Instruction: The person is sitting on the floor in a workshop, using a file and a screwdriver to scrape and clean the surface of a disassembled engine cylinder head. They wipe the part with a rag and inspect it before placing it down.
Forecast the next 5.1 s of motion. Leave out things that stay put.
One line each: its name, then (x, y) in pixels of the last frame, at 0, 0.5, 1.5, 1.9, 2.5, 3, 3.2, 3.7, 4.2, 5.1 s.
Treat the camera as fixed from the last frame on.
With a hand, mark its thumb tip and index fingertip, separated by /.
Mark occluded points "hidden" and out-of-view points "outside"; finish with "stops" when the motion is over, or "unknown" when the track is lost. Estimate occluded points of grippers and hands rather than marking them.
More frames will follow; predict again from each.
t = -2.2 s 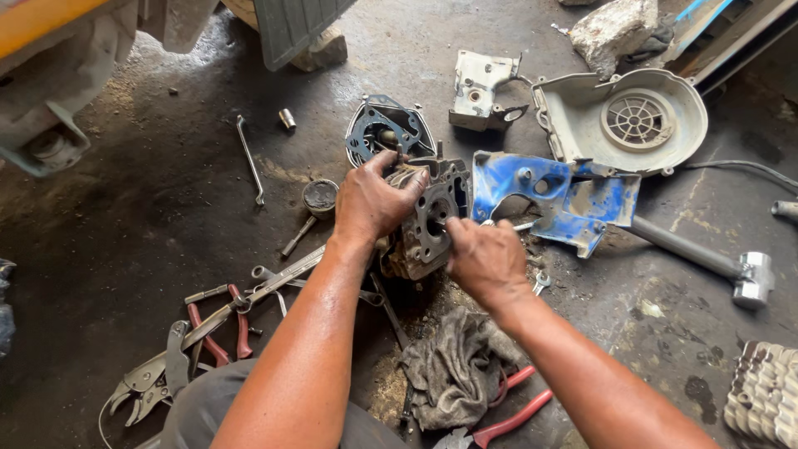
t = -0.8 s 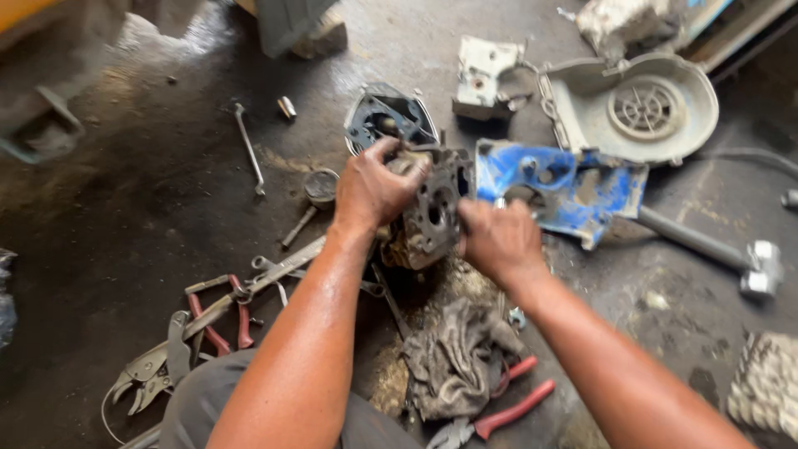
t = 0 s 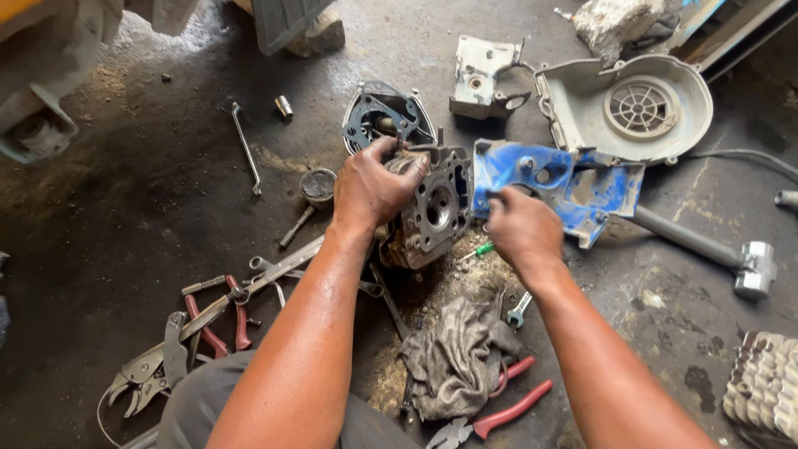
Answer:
flat metal file blade: (487, 220) (479, 232) (500, 241) (495, 232) (508, 220) (498, 224) (497, 238) (463, 224) (451, 231) hidden
right hand: (497, 203)/(493, 202) (454, 232)/(454, 224) (450, 230)/(456, 225) (450, 221)/(455, 212) (453, 224)/(452, 217) (448, 218)/(448, 209) (447, 227)/(451, 218) (453, 225)/(454, 224) (444, 238)/(442, 240) (455, 219)/(457, 232)

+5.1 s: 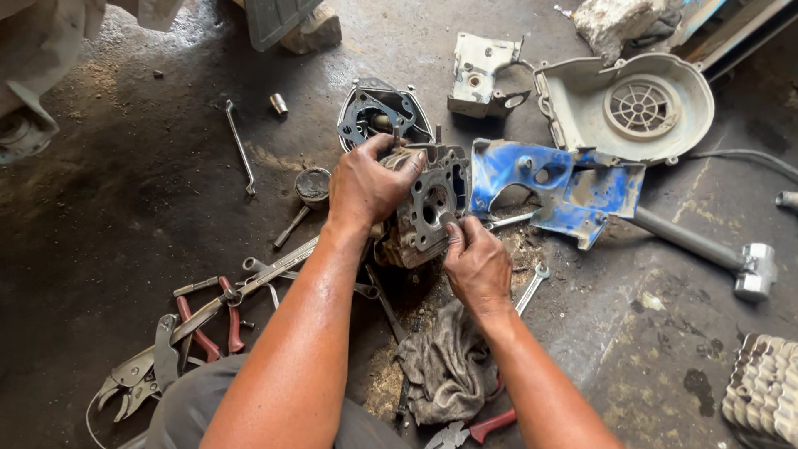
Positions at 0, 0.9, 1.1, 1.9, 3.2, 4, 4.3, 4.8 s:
flat metal file blade: hidden (462, 218) (499, 245) (511, 243) (505, 249) (509, 173) (495, 171) hidden
right hand: (453, 225)/(455, 238) (469, 224)/(468, 218) (464, 221)/(460, 220) (457, 220)/(460, 230) (449, 228)/(454, 232) (462, 185)/(468, 194) (468, 191)/(455, 183) (467, 198)/(465, 204)

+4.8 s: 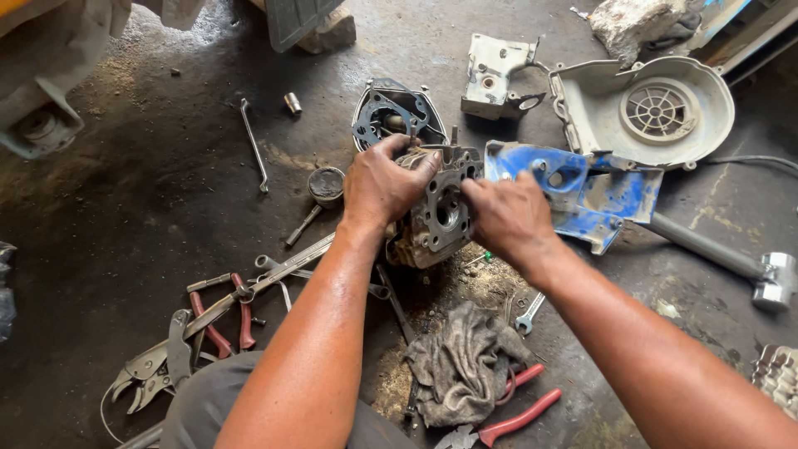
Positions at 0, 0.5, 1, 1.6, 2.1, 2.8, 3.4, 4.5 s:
dirty grey rag: (464, 364) (464, 364) (464, 364) (469, 300) (466, 244) (489, 273) (483, 281) (480, 410)
green-handled screwdriver: (484, 257) (484, 257) (484, 257) hidden hidden hidden hidden (465, 196)
right hand: (480, 197)/(478, 203) (465, 212)/(468, 205) (460, 208)/(468, 212) (479, 253)/(480, 243) (486, 242)/(466, 226) (466, 272)/(483, 276) (456, 290)/(460, 273) (467, 210)/(462, 191)

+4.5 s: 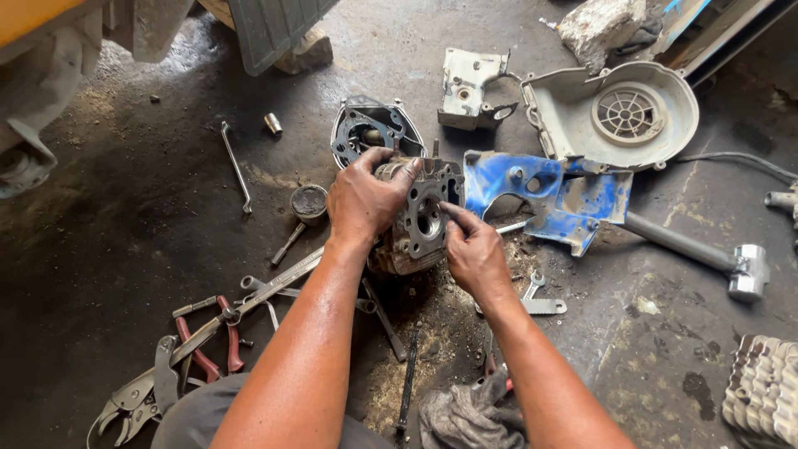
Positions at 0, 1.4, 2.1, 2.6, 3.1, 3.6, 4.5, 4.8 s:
green-handled screwdriver: (445, 210) (447, 217) (423, 224) (424, 226) (431, 218) (429, 215) stops
right hand: (450, 222)/(444, 204) (449, 217)/(446, 205) (431, 228)/(422, 217) (425, 239)/(419, 231) (432, 231)/(430, 216) (434, 230)/(429, 220) (428, 221)/(422, 212) (431, 212)/(427, 204)

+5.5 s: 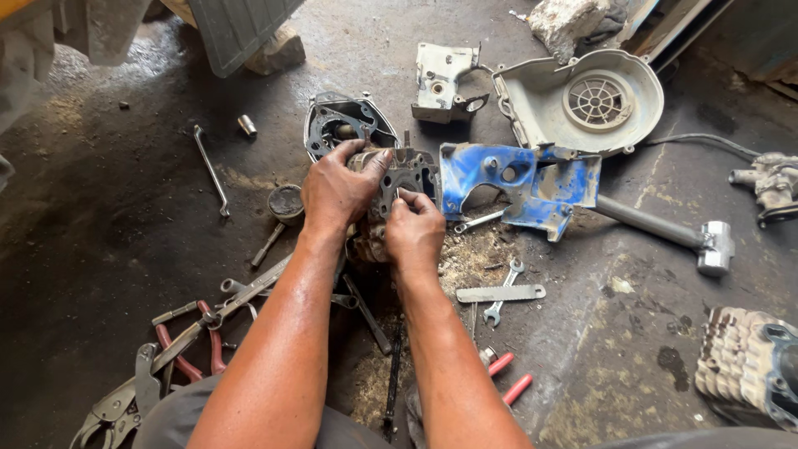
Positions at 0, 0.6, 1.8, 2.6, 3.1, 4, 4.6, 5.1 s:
flat metal file blade: (500, 293) (398, 321) hidden hidden hidden hidden hidden hidden
green-handled screwdriver: (400, 196) (426, 315) (405, 379) stops
right hand: (395, 204)/(394, 197) (423, 297)/(430, 289) (414, 191)/(407, 193) (417, 193)/(412, 190) (414, 190)/(409, 196) (411, 194)/(408, 197) (414, 193)/(411, 198) (406, 193)/(405, 193)

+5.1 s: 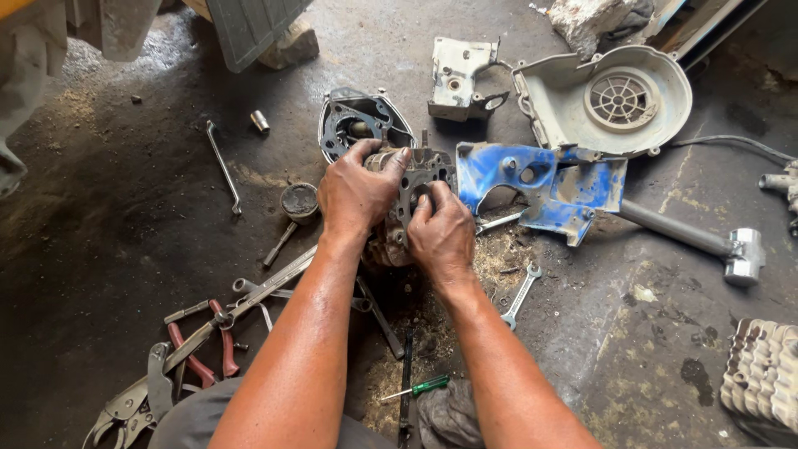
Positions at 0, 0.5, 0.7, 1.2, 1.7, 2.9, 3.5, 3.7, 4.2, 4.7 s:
flat metal file blade: hidden hidden hidden (478, 251) (459, 229) (516, 196) (494, 201) (494, 201) (495, 193) (495, 189)
left hand: (408, 154)/(377, 146) (407, 155)/(375, 147) (407, 151)/(375, 143) (405, 154)/(376, 147) (409, 155)/(381, 148) (408, 155)/(381, 149) (406, 159)/(380, 160) (411, 162)/(380, 161) (414, 157)/(387, 160) (413, 158)/(388, 162)
right hand: (424, 196)/(423, 196) (429, 196)/(424, 197) (422, 209)/(412, 207) (488, 215)/(482, 207) (456, 232)/(459, 221) (497, 209)/(503, 175) (453, 191)/(450, 192) (459, 197)/(457, 203) (453, 192)/(454, 198) (453, 191)/(451, 197)

